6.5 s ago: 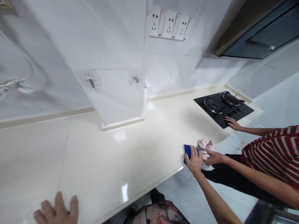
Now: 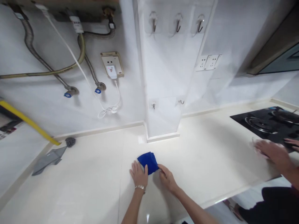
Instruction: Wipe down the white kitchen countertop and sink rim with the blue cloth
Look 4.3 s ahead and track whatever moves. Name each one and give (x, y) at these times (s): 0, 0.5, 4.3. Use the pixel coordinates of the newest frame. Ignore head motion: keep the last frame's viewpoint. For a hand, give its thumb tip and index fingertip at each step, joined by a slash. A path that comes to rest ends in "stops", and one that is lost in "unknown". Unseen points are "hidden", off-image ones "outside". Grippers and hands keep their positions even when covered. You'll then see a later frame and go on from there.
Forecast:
blue cloth: (148, 163) (141, 162) (145, 167)
left hand: (143, 166)/(138, 163) (138, 156)/(134, 156) (146, 168)/(151, 164)
right hand: (161, 172)/(157, 167) (171, 182)/(165, 181) (168, 179)/(163, 179)

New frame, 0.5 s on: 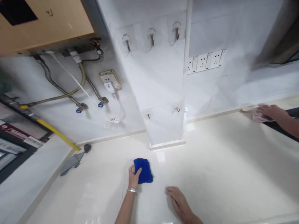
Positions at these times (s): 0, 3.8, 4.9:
blue cloth: (143, 170) (148, 176) (146, 135)
left hand: (139, 164)/(137, 164) (148, 177)/(153, 174) (149, 135)/(148, 132)

